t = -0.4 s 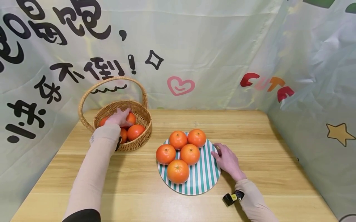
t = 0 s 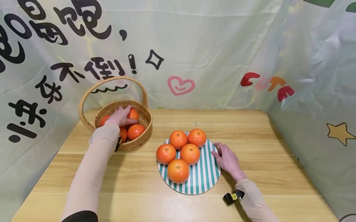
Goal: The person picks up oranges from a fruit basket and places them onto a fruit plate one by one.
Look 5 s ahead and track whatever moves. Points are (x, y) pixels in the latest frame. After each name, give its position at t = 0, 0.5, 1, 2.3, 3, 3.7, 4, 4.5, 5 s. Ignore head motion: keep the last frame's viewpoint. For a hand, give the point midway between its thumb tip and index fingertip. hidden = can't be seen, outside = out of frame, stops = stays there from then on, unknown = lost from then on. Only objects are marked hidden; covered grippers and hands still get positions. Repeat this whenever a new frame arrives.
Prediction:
large orange: (131, 115) (133, 112) (134, 110) (147, 115) (164, 124) (198, 156) (204, 169) (203, 176) (204, 177)
left hand: (137, 114) (138, 111) (138, 108) (151, 113) (170, 123) (207, 158) (212, 171) (209, 179) (211, 176)

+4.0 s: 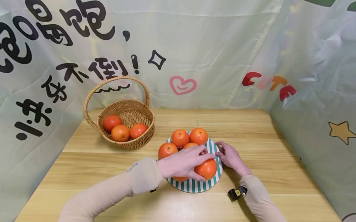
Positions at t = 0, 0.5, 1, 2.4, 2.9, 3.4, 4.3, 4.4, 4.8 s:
large orange: (205, 168) (204, 174) stops
left hand: (213, 170) (211, 177) (213, 175) (209, 174) (209, 175) (210, 173) stops

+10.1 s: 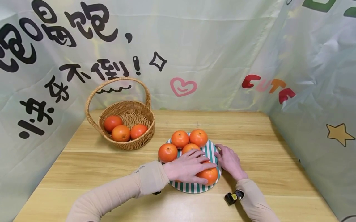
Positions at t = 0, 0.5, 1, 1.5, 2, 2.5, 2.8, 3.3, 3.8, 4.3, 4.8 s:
left hand: (215, 175) (215, 175) (215, 175) (214, 174) (211, 165) (204, 152) (201, 150) (198, 156) (197, 157) (189, 145) (177, 130)

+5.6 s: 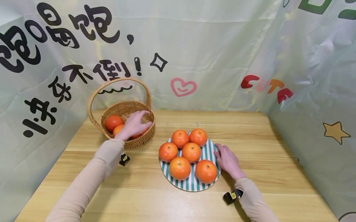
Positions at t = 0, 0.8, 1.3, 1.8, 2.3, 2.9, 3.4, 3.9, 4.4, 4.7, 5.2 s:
small orange: (140, 131) (140, 130) (140, 130) (141, 129) (138, 121) (144, 115) (151, 114) (168, 118) (194, 126) (203, 133) (207, 136)
left hand: (153, 118) (147, 124) (144, 125) (144, 127) (142, 120) (150, 116) (158, 113) (174, 116) (201, 128) (212, 135) (216, 135)

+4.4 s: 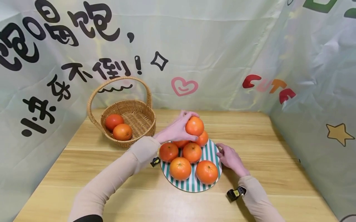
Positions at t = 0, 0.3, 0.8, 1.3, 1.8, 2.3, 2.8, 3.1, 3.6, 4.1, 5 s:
small orange: (195, 126) (204, 134) (208, 137) (212, 144) (212, 154) (212, 154) (212, 154) (211, 152) stops
left hand: (202, 128) (213, 136) (217, 136) (221, 146) (221, 147) (221, 151) (220, 149) (219, 147) (220, 147) (215, 179) (203, 151)

